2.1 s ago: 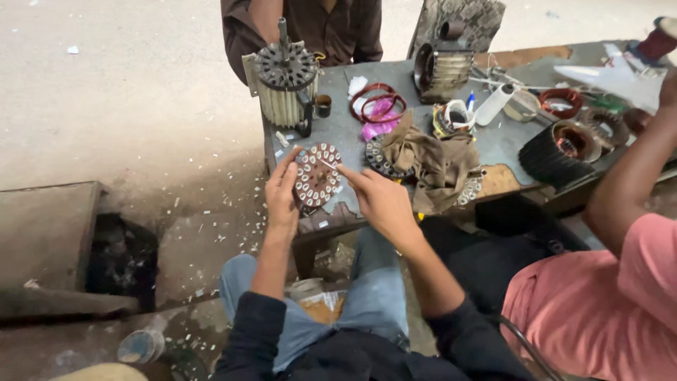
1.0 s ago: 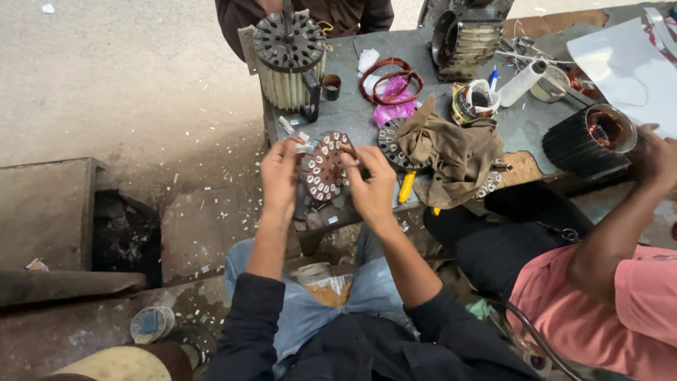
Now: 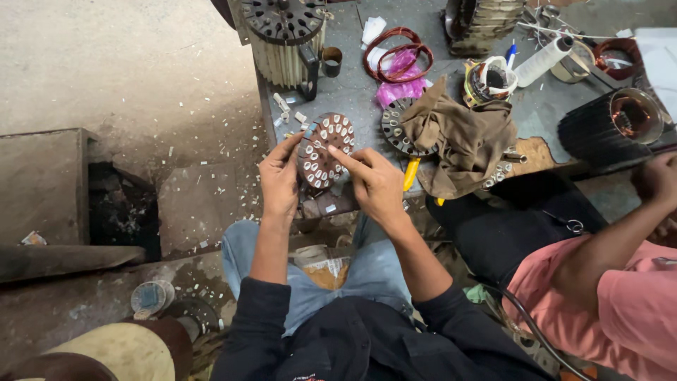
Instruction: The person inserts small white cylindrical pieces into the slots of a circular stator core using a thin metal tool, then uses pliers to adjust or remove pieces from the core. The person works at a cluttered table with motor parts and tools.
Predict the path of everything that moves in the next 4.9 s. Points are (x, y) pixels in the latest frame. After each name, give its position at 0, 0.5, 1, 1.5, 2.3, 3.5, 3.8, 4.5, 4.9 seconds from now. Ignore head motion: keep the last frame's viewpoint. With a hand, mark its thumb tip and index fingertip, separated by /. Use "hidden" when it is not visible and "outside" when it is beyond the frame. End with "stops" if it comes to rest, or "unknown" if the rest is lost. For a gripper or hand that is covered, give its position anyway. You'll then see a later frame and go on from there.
thin metal pick tool: (328, 149) (325, 147) (339, 158) (326, 137) stops
left hand: (299, 147)/(303, 136) (299, 145)/(303, 132) (285, 136)/(290, 129) (299, 139)/(304, 124) (302, 140)/(305, 127) (307, 148)/(300, 121) stops
right hand: (352, 169)/(331, 147) (357, 177)/(328, 145) (363, 179)/(349, 158) (349, 155)/(336, 135) (357, 151)/(330, 134) stops

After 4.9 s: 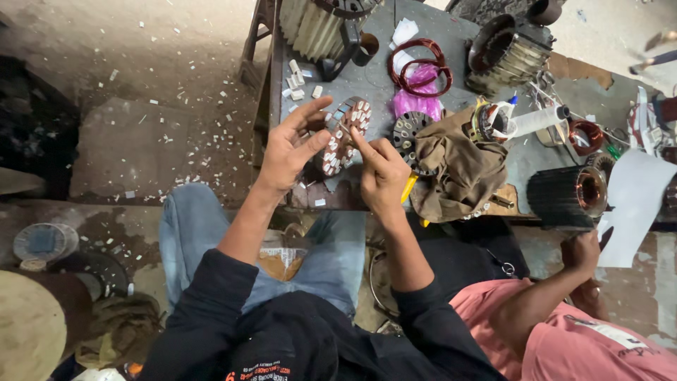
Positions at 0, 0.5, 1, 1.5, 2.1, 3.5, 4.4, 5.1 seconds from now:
thin metal pick tool: (349, 131) (348, 131) (347, 130) (348, 133) (344, 131) (342, 135) (347, 140) (363, 148)
left hand: (328, 137)/(327, 102) (327, 139)/(327, 104) (327, 136)/(332, 110) (321, 126)/(329, 115) (310, 115)/(309, 99) (322, 136)/(325, 115) (314, 131)/(320, 121) (314, 128)/(316, 122)
right hand: (368, 154)/(356, 130) (372, 154)/(356, 131) (367, 153)/(356, 129) (369, 156)/(356, 132) (366, 158)/(356, 132) (366, 164)/(342, 130) (348, 147)/(354, 137) (367, 160)/(370, 141)

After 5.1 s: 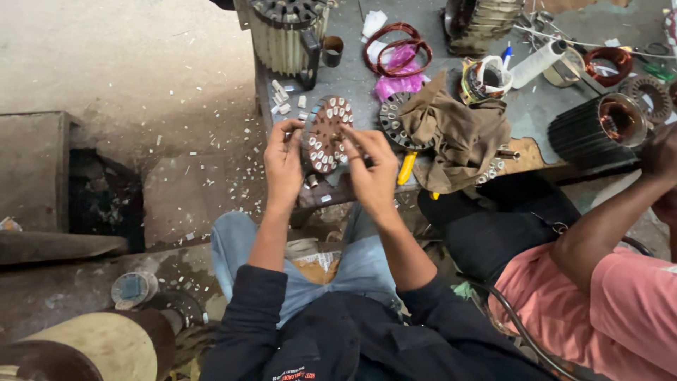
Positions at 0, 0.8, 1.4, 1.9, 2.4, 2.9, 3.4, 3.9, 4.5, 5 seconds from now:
thin metal pick tool: (341, 134) (374, 170) (388, 172) (390, 174) (379, 173) (331, 136) (329, 133) (328, 131) (323, 127) (321, 128)
left hand: (300, 131)/(301, 125) (304, 137)/(304, 117) (231, 87)/(222, 79) (325, 157)/(296, 129) (318, 148)/(292, 117) (315, 143)/(308, 113) (316, 143)/(308, 115) (314, 143)/(307, 115) (313, 141)/(292, 108) (312, 138)/(292, 108)
right hand: (348, 144)/(345, 127) (365, 180)/(359, 170) (377, 184)/(370, 178) (388, 195)/(384, 175) (385, 201)/(382, 175) (352, 161)/(339, 135) (350, 157)/(333, 131) (353, 157)/(331, 129) (349, 156)/(322, 127) (345, 164)/(320, 128)

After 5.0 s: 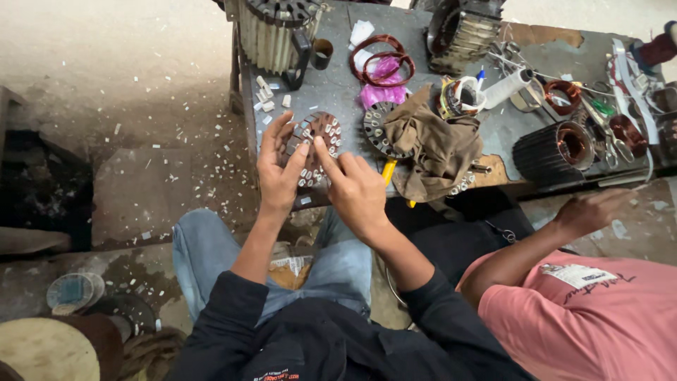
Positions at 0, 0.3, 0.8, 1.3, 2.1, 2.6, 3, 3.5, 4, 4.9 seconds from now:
round rusty slotted stator core: (315, 149) (311, 148) (312, 151) (309, 156) (313, 165) (317, 165) (315, 157) stops
thin metal pick tool: (316, 139) hidden hidden hidden (300, 171) (360, 165) (344, 173) (316, 152) (314, 150) (326, 155)
left hand: (305, 148)/(287, 116) (300, 148)/(282, 115) (301, 147)/(285, 116) (301, 151)/(291, 122) (290, 140)/(296, 136) (298, 160)/(292, 134) (297, 159)/(293, 138) (289, 154)/(292, 136) stops
right hand: (337, 176)/(316, 139) (333, 181)/(312, 136) (331, 182)/(312, 139) (340, 173)/(312, 144) (321, 174)/(323, 156) (364, 185)/(361, 162) (351, 198)/(348, 172) (335, 179)/(322, 151) (334, 180)/(316, 149) (329, 171)/(333, 150)

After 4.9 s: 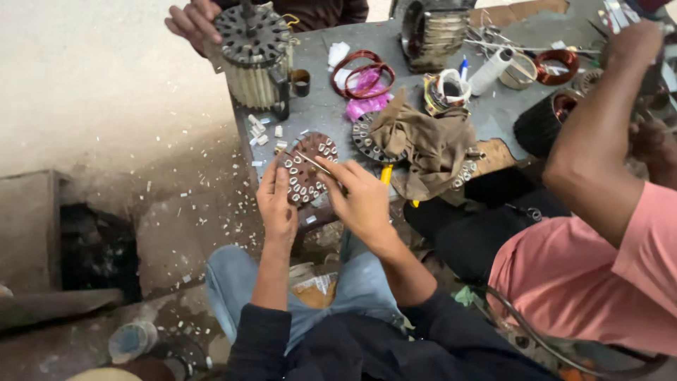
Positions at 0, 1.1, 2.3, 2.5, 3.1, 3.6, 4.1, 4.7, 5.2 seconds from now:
thin metal pick tool: (312, 162) (296, 188) (340, 175) (351, 178) (297, 160) (297, 157) (298, 159) hidden hidden
small white cylindrical piece: hidden hidden (281, 142) (298, 124) (308, 128) stops
left hand: (279, 168)/(285, 151) (286, 157)/(286, 149) (273, 144)/(273, 134) (264, 143)/(270, 131) (270, 160)/(277, 149) (272, 160)/(278, 150) (274, 160)/(277, 148) (268, 162)/(270, 147) (293, 167)/(273, 150)
right hand: (319, 176)/(318, 156) (319, 188)/(317, 163) (347, 192)/(341, 173) (357, 194)/(351, 175) (320, 177)/(296, 159) (324, 173)/(297, 156) (324, 173)/(292, 159) (316, 187)/(279, 165) (329, 178)/(294, 158)

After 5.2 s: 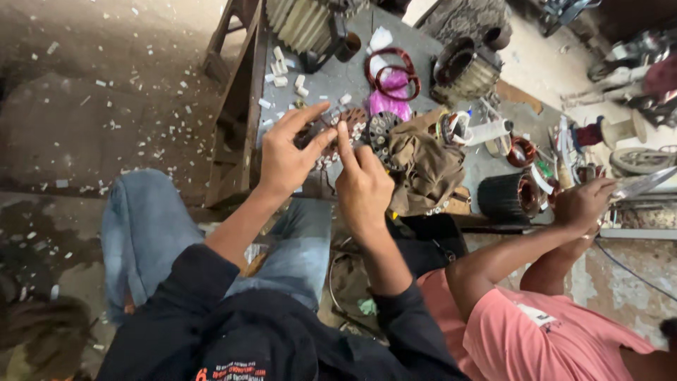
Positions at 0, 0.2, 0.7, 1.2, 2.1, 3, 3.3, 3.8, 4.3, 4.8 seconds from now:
round rusty slotted stator core: (333, 135) (331, 134) (328, 137) (326, 145) (329, 148) (325, 142) (330, 142) (330, 138) (328, 136) (328, 148)
thin metal pick tool: hidden hidden hidden hidden (340, 190) (334, 145) (334, 144) (338, 141) (333, 142) hidden
left hand: (332, 131)/(324, 103) (330, 126)/(323, 97) (309, 110)/(324, 105) (310, 118)/(319, 114) (292, 116)/(295, 94) (334, 149)/(319, 113) (335, 143)/(325, 114) (334, 136)/(324, 111) (332, 137)/(322, 111) (327, 149)/(320, 123)
right hand: (353, 160)/(341, 123) (351, 157)/(336, 118) (357, 149)/(342, 121) (338, 138)/(346, 126) (340, 205)/(331, 188) (333, 174)/(340, 145) (334, 172)/(340, 145) (335, 172)/(342, 142) (335, 175)/(338, 141) (333, 187)/(340, 151)

